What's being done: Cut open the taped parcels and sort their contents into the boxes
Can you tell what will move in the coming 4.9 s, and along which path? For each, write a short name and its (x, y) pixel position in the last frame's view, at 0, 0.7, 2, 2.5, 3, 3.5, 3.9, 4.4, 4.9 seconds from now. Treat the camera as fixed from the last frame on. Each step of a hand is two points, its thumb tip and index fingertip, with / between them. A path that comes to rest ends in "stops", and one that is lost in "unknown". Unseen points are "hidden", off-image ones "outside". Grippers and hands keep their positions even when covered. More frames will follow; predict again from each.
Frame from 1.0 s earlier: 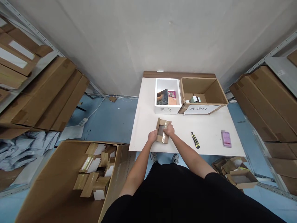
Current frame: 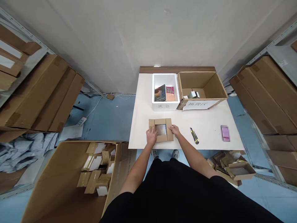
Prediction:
small cardboard box with flaps: (161, 130) (161, 132) (163, 127) (164, 127) (160, 126) (145, 125) (148, 125) stops
yellow book with blue spine: hidden hidden (166, 124) (166, 126) (159, 124) (171, 124) (171, 128) stops
translucent white wrapping sheet: (161, 129) (161, 134) (162, 129) (163, 132) (157, 130) (166, 125) (167, 127) (172, 128) (171, 130)
left hand: (158, 133)/(158, 130) (162, 145)/(161, 142) (162, 141)/(163, 141) (162, 141)/(162, 141) (161, 139)/(161, 139) (143, 137)/(144, 135) (165, 135)/(167, 131) (165, 133)/(166, 132) (168, 132)/(168, 131)
right hand: (168, 127)/(168, 126) (164, 130)/(160, 127) (161, 129)/(166, 123) (162, 126)/(164, 123) (160, 132)/(158, 123) (173, 125)/(176, 118) (176, 129)/(179, 125) (179, 128)/(178, 128) (175, 139)/(174, 131)

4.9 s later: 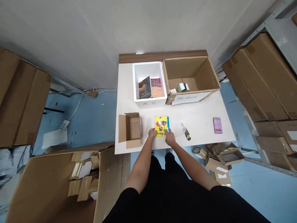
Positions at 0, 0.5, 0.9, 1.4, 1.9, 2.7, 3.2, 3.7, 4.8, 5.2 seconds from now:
yellow book with blue spine: (161, 126) (165, 122) (163, 116) (159, 116) (160, 105) (155, 90) (155, 87) stops
translucent white wrapping sheet: (174, 129) (174, 129) (174, 129) (174, 129) (174, 129) (174, 129) (174, 129) (166, 130) (126, 132) (126, 129)
left hand: (158, 132)/(158, 130) (160, 130)/(158, 128) (161, 126)/(157, 117) (151, 134)/(148, 117) (169, 126)/(162, 111) (143, 95)/(141, 86) (148, 104)/(145, 98) (159, 140)/(156, 133) (133, 145)/(133, 139) (136, 139)/(138, 137)
right hand: (166, 139)/(164, 130) (170, 129)/(169, 124) (167, 132)/(167, 119) (169, 128)/(168, 115) (170, 129)/(166, 115) unknown

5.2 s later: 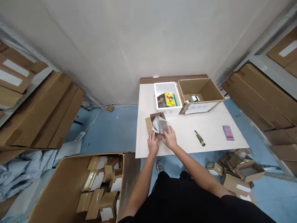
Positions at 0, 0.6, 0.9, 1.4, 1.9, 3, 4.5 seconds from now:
small cardboard box with flaps: (158, 126) (229, 123) (290, 151) hidden hidden hidden hidden
translucent white wrapping sheet: (159, 124) (218, 124) (269, 150) hidden hidden hidden hidden
left hand: (159, 140)/(160, 138) (220, 136)/(219, 137) (266, 156)/(264, 156) outside (272, 150)/(278, 145) (90, 219)/(76, 220) (104, 164)/(97, 164)
right hand: (163, 137)/(163, 132) (227, 140)/(228, 133) (276, 164)/(276, 160) outside (275, 155)/(281, 149) (110, 183)/(98, 178) (107, 161)/(110, 154)

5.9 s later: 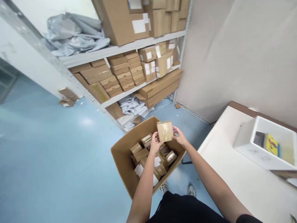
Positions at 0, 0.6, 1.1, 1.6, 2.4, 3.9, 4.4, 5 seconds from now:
tape-wrapped brown parcel: (165, 131) (258, 166) (256, 178) (254, 182) (258, 185) (261, 187) stops
yellow and black utility knife: hidden outside outside outside outside (271, 191) (277, 190) (268, 184)
left hand: (164, 141)/(159, 133) (247, 173)/(242, 157) (245, 187)/(242, 175) (243, 180)/(239, 169) (255, 190)/(248, 169) (261, 194)/(255, 175) stops
right hand: (173, 137)/(172, 127) (269, 183)/(273, 170) (269, 200)/(266, 189) (279, 207)/(276, 192) outside/(294, 221) (275, 201)/(268, 186) (281, 199)/(273, 185) (269, 191)/(263, 179)

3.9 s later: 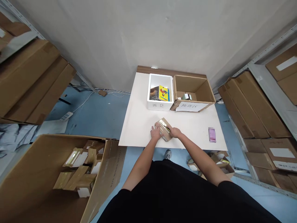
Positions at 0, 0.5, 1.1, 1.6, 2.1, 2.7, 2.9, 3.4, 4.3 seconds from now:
yellow and black utility knife: (168, 129) (168, 127) (166, 126) (168, 128) (174, 134) (170, 132) (169, 132) (176, 137) (178, 126)
right hand: (170, 134)/(167, 127) (171, 131)/(168, 125) (167, 131)/(164, 124) (169, 137)/(167, 128) (176, 140)/(172, 133) (171, 136)/(169, 129) (170, 137)/(168, 129) (179, 143)/(173, 135) (174, 130)/(178, 124)

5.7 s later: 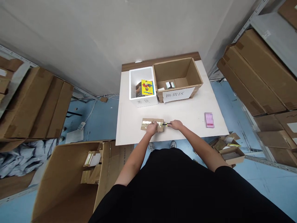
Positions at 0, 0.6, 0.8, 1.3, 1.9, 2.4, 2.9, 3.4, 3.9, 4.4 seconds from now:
tape-wrapped brown parcel: (153, 125) (153, 125) (153, 125) (153, 125) (153, 124) (153, 124) (153, 125) (154, 126) (153, 125) (159, 124)
yellow and black utility knife: (168, 125) (166, 123) (167, 124) (167, 130) (167, 130) (166, 130) (166, 129) (178, 130) (168, 124) (167, 116)
left hand: (157, 132)/(158, 123) (157, 133)/(157, 122) (157, 133)/(157, 122) (157, 133)/(157, 123) (158, 126)/(158, 118) (158, 124)/(158, 118) (158, 124)/(158, 118) (159, 125)/(158, 119) (158, 124)/(156, 118) (154, 132)/(157, 123)
right hand: (167, 124)/(171, 126) (166, 124)/(169, 124) (166, 125)/(170, 127) (166, 130)/(171, 134) (168, 130)/(167, 129) (166, 132)/(168, 129) (166, 131)/(168, 128) (175, 132)/(178, 131) (163, 124)/(167, 124) (162, 119)/(167, 117)

